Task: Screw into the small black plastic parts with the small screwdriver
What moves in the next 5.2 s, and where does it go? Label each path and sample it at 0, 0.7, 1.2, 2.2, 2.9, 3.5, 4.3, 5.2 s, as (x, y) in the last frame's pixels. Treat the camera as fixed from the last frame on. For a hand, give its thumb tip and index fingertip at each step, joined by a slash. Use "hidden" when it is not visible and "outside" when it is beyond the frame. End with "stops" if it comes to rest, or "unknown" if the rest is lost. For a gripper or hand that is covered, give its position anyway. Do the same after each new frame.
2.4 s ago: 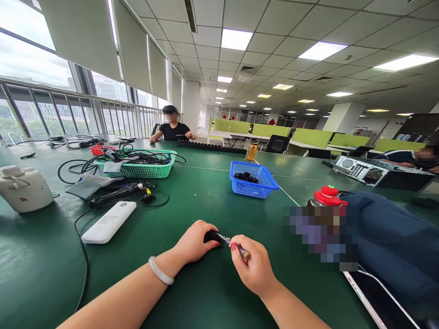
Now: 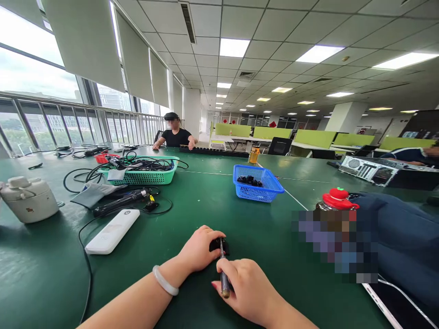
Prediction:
small clear screwdriver with gold cap: (224, 270) (266, 234) (237, 266) (239, 245) (214, 276) (244, 240) (224, 263) (232, 257)
right hand: (218, 279)/(219, 276) (266, 217)/(266, 234) (230, 264)/(233, 269) (239, 234)/(236, 251) (199, 285)/(214, 289) (246, 229)/(242, 242) (213, 274)/(217, 269) (227, 257)/(224, 258)

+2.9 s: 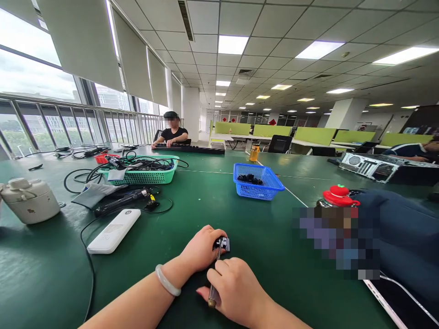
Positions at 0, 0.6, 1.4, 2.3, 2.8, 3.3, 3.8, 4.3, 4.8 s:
small clear screwdriver with gold cap: (216, 274) (246, 238) (226, 261) (235, 255) (234, 255) (226, 269) (226, 267) (243, 248) (228, 264)
right hand: (202, 283)/(216, 287) (248, 227)/(244, 241) (215, 272)/(219, 267) (229, 255)/(226, 257) (230, 252)/(227, 260) (222, 267)/(222, 273) (221, 262)/(222, 272) (236, 239)/(239, 254) (215, 271)/(222, 265)

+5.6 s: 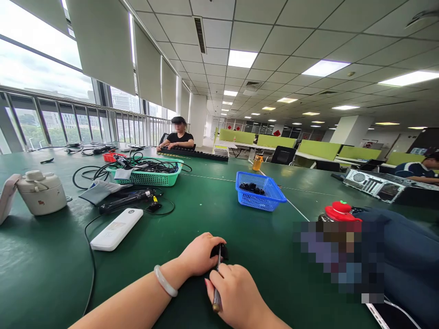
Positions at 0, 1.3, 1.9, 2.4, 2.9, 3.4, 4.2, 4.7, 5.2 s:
small clear screwdriver with gold cap: (217, 279) (235, 272) (230, 274) (228, 274) (221, 277) (228, 272) (222, 267) (219, 259) (219, 257)
right hand: (212, 279)/(215, 289) (231, 266)/(228, 274) (229, 269)/(226, 275) (226, 270)/(225, 278) (221, 282)/(219, 286) (226, 266)/(225, 275) (221, 272)/(214, 260) (220, 284)/(206, 282) (221, 281)/(205, 276)

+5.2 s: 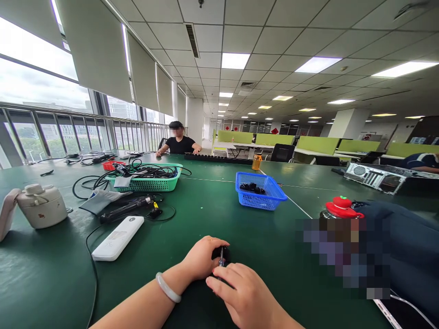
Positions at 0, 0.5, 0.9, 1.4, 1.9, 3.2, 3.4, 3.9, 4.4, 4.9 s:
small clear screwdriver with gold cap: (222, 261) (221, 261) (227, 263) (238, 253) (251, 241) (253, 240) (251, 241) (246, 255) (239, 256) (241, 258)
small black plastic housing: (219, 253) (219, 252) (220, 253) (221, 251) (220, 249) (220, 250) (220, 253) (221, 255) (223, 263) (223, 263)
left hand: (219, 260)/(230, 246) (219, 259)/(228, 244) (220, 259)/(230, 245) (224, 259)/(231, 243) (223, 255)/(231, 243) (224, 261)/(228, 235) (224, 262)/(229, 238) (225, 266)/(231, 244) (227, 278)/(239, 257) (228, 269)/(241, 258)
right hand: (224, 285)/(208, 281) (222, 283)/(212, 284) (231, 271)/(221, 270) (241, 255)/(237, 251) (258, 235)/(256, 236) (262, 234)/(258, 235) (258, 238)/(255, 237) (253, 255)/(248, 249) (240, 255)/(232, 244) (244, 258)/(238, 251)

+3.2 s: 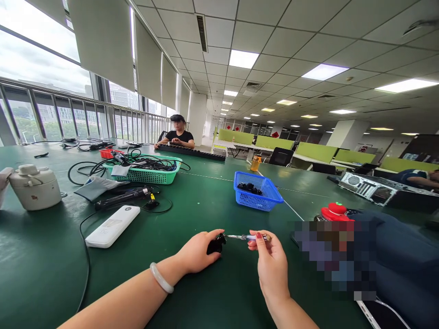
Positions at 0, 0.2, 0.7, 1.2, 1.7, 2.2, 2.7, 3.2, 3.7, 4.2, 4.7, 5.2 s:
small clear screwdriver with gold cap: (249, 238) (247, 238) (242, 251) (235, 251) (237, 253) (243, 243) (242, 246) (246, 246) (247, 248) (255, 241) (292, 242) (284, 242)
small black plastic housing: (215, 245) (214, 248) (215, 250) (217, 258) (217, 257) (219, 259) (221, 255) (204, 251) (181, 245) (146, 236) stops
small round black plastic cap: hidden (225, 242) (225, 242) (225, 242) (225, 242) (225, 242) (207, 237) (192, 232) (179, 229) (175, 227) hidden hidden
left hand: (218, 256)/(224, 231) (218, 256)/(225, 234) (219, 260)/(226, 240) (220, 272)/(233, 253) (222, 263)/(236, 254) (209, 240)/(211, 242) (228, 259)/(227, 233) (216, 257)/(226, 251) (167, 232)/(179, 224) (178, 228)/(181, 222) (163, 222)/(170, 219) (163, 221)/(170, 218)
right hand: (258, 232)/(254, 233) (254, 235)/(251, 235) (249, 251)/(245, 246) (235, 251)/(229, 239) (240, 253)/(235, 246) (240, 242)/(236, 241) (242, 244)/(238, 242) (249, 244)/(244, 239) (249, 247)/(243, 241) (265, 229)/(267, 227) (288, 232)/(295, 234) (282, 232)/(286, 234)

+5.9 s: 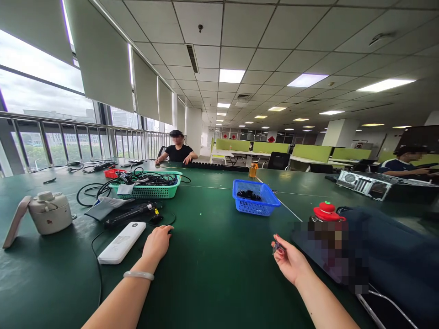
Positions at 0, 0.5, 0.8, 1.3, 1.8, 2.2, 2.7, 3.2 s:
left hand: (168, 234)/(173, 229) (156, 219)/(157, 220) (156, 224)/(160, 225) (158, 228)/(165, 229) (153, 235)/(166, 228) (152, 237)/(167, 227) (160, 231)/(166, 226) (159, 232)/(165, 227)

